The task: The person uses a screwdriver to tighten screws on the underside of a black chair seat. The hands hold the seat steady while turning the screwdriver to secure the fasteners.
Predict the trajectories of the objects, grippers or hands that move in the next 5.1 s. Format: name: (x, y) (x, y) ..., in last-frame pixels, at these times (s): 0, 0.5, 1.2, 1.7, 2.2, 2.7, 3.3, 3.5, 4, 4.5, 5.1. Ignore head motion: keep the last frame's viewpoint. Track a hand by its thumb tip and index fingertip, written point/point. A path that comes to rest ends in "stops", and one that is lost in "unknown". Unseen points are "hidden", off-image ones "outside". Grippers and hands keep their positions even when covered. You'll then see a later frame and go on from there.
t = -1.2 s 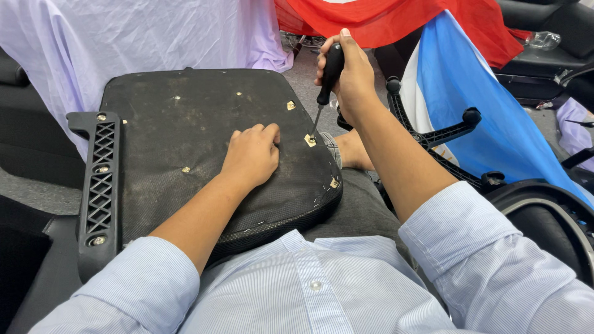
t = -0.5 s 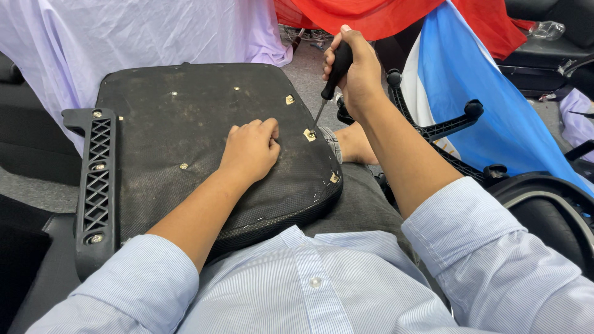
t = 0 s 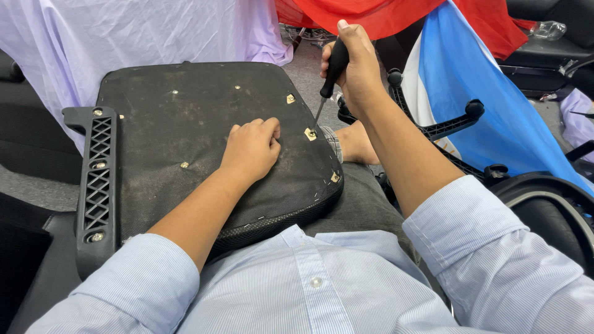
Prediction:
right hand: (345, 23)/(340, 39) (343, 20)/(323, 34) (336, 23)/(325, 41) (342, 20)/(327, 41) (334, 24)/(321, 43) (340, 22)/(334, 40) (342, 21)/(326, 45) (342, 26)/(333, 50) (343, 22)/(336, 37) (350, 18)/(329, 39) (338, 25)/(331, 38)

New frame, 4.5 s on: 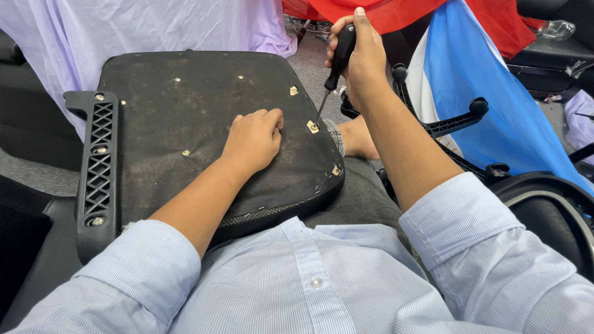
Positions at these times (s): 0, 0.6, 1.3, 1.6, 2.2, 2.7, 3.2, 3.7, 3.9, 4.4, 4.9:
right hand: (360, 10)/(338, 31) (348, 16)/(341, 30) (357, 13)/(335, 34) (358, 14)/(337, 35) (346, 18)/(335, 42) (356, 15)/(345, 27) (348, 14)/(337, 38) (365, 8)/(344, 26) (354, 11)/(340, 29) (358, 10)/(347, 25) (377, 13)/(353, 30)

